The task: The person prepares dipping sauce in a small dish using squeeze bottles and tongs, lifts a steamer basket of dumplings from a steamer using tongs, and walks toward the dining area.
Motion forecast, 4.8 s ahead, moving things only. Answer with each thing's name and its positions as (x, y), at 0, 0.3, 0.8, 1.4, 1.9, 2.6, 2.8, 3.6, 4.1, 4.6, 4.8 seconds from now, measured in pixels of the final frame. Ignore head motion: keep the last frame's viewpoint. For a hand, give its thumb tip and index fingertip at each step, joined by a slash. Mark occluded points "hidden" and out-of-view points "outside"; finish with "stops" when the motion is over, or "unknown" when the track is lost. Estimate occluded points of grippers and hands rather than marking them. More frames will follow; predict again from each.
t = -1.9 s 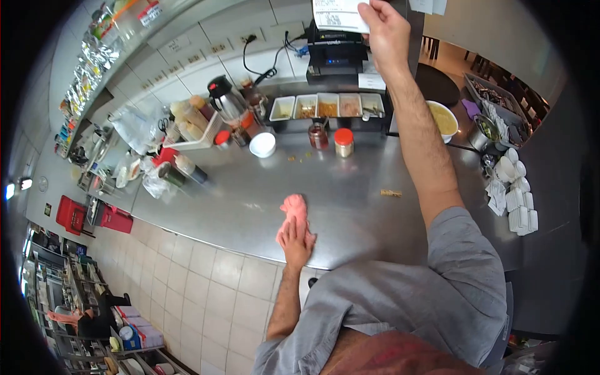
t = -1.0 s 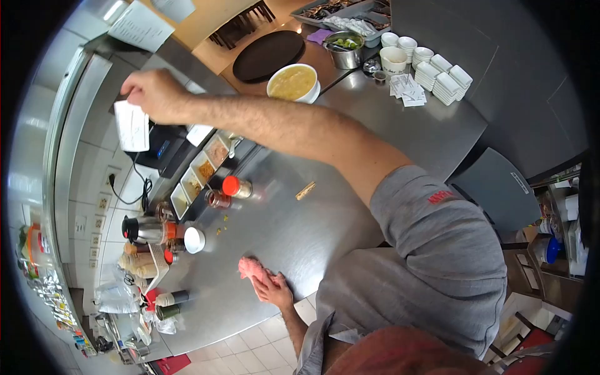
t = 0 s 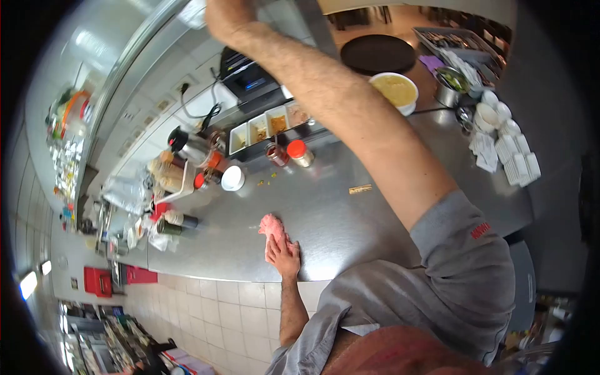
white paper order ticket: (193, 13) outside hidden hidden hidden hidden hidden hidden hidden hidden hidden
pink cleaning cloth: (273, 229) (273, 229) (273, 229) (273, 229) (273, 229) (248, 225) (248, 226) (252, 231) stops
small white rectangular sauce dish: hidden hidden hidden (320, 223) (230, 238) (226, 225) stops
metal tongs: (319, 111) (319, 111) (319, 111) (319, 111) (319, 111) (319, 111) (319, 111) (316, 110) (322, 108) (318, 102) (301, 109)
left hand: (296, 245)/(282, 235) (297, 244)/(285, 235) (295, 238)/(280, 228) (289, 246)/(269, 234) (224, 293)/(216, 287) (187, 271)/(185, 267) (189, 264)/(187, 259) (214, 289)/(212, 289) (271, 320)/(270, 322) (256, 306)/(255, 308) (257, 304)/(256, 306)
right hand: outside (396, 18)/(402, 15) (521, 172)/(523, 172) (325, 220)/(326, 219) (232, 251)/(229, 244) (231, 225)/(234, 221) (232, 227)/(234, 220) (313, 111)/(316, 104) (322, 110)/(327, 106) (314, 113)/(324, 110) (298, 114)/(307, 113)

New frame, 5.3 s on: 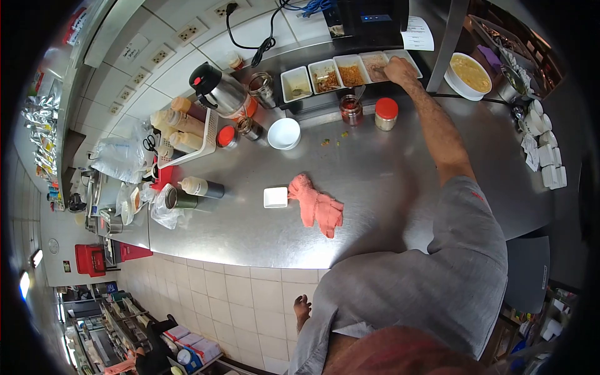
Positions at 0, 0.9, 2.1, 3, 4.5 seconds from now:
metal tongs: (381, 70) (323, 107) (284, 196) (352, 87) (382, 73)
right hand: (390, 67)/(393, 66) (346, 111)/(350, 116) (288, 195)/(291, 189) (357, 94)/(365, 92) (386, 73)/(393, 72)

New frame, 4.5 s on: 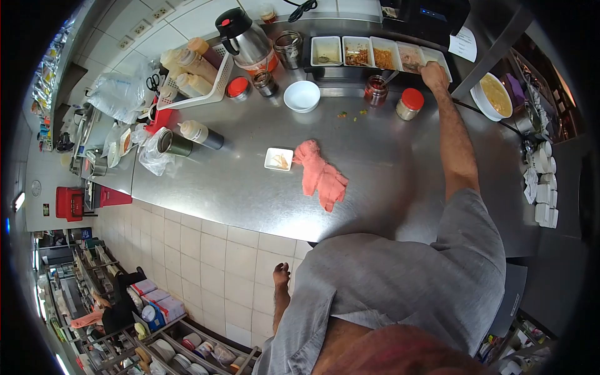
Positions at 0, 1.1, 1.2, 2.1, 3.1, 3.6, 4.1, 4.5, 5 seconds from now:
pink cleaning cloth: (321, 174) (321, 174) (321, 174) (321, 174) (321, 170) (332, 164) stops
metal tongs: (417, 66) (368, 63) (323, 101) (406, 59) (425, 67) stops
left hand: (286, 262)/(283, 262) (287, 263)/(284, 264) (287, 264)/(284, 265) (286, 264)/(284, 265) (224, 75)/(216, 69) (231, 23)/(235, 35) (220, 22)/(230, 31) (217, 20)/(224, 30) (213, 27)/(206, 34)
right hand: (421, 67)/(427, 68) (389, 72)/(391, 77) (342, 107)/(344, 110) (407, 67)/(415, 67) (321, 184)/(321, 169) (331, 181)/(337, 168) (332, 176)/(338, 163) stops

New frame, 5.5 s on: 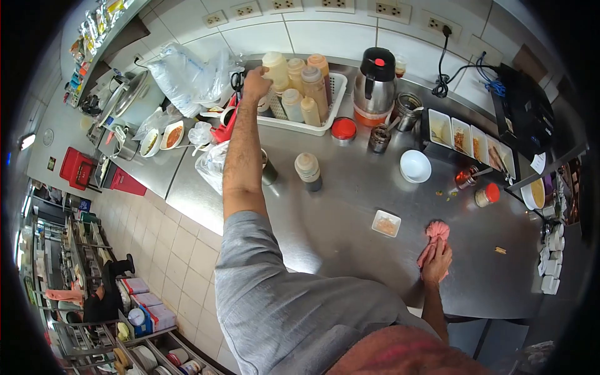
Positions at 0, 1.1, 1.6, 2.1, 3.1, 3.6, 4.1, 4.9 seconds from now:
small white rectangular sauce dish: (386, 223) (386, 223) (386, 223) (386, 223) (382, 223) (392, 230) (392, 242) (388, 247)
labelled squeeze bottle of dark sauce: (264, 105) (271, 98) (271, 91) (250, 87) (345, 252) (359, 262) (353, 275) (354, 273)
left hand: (272, 80)/(267, 68) (277, 87)/(266, 76) (275, 84)/(263, 70) (241, 64)/(213, 47) (366, 269)/(324, 245) (374, 281)/(362, 250) (365, 295)/(361, 268) (359, 296)/(355, 270)
right hand: (434, 247)/(440, 237) (433, 245)/(441, 236) (434, 246)/(441, 236) (434, 242)/(440, 231) (386, 242)/(389, 211) (403, 246)/(395, 218) (407, 253)/(392, 234) (404, 257)/(389, 239)

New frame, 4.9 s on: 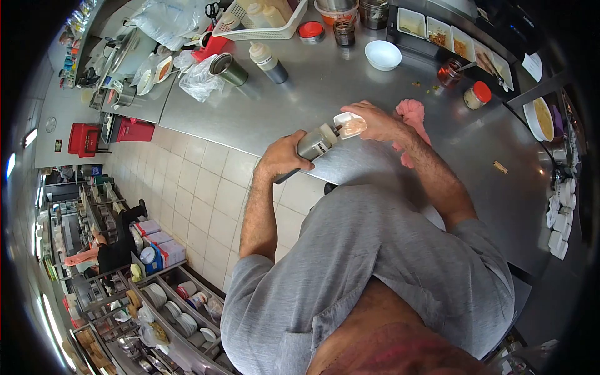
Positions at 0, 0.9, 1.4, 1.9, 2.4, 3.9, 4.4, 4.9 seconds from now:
left hand: (309, 169)/(307, 142) (308, 168)/(308, 143) (308, 169)/(309, 144) (308, 168)/(308, 144) (307, 167)/(306, 144) (305, 166)/(305, 144) (305, 163)/(305, 141) (296, 153)/(299, 132)
right hand: (365, 132)/(343, 109) (364, 135)/(345, 116) (362, 137)/(343, 120) (362, 139)/(344, 121) (363, 140)/(343, 121) (361, 141)/(347, 123) (362, 136)/(348, 116) (357, 131)/(344, 112)

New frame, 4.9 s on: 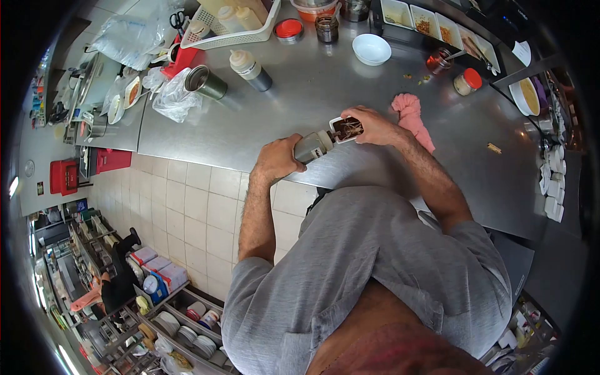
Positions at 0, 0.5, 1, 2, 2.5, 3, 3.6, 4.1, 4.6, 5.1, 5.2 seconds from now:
small white rectangular sauce dish: (346, 128) (347, 126) (347, 102) (422, 139) (476, 149) (518, 131) hidden hidden hidden hidden hidden
labelled squeeze bottle of dark sauce: (307, 149) (307, 141) (260, 91) (229, 20) (207, 21) hidden hidden hidden hidden hidden hidden
left hand: (301, 169)/(300, 145) (298, 160)/(299, 136) (269, 110)/(263, 76) (222, 6)/(216, 7) (194, 10)/(183, 14) (253, 206)/(245, 207) (361, 295)/(357, 298) (367, 296)/(362, 300) (363, 288)/(357, 291) (355, 311)/(353, 313) (356, 319)/(356, 321)
right hand: (360, 136)/(344, 118) (358, 137)/(345, 114) (360, 122)/(349, 87) (415, 158)/(429, 131) (472, 165)/(484, 145) (516, 144)/(521, 127) (489, 92)/(491, 80) (473, 83)/(475, 74) (478, 68)/(483, 62) (433, 171)/(435, 147) (373, 247)/(369, 228)

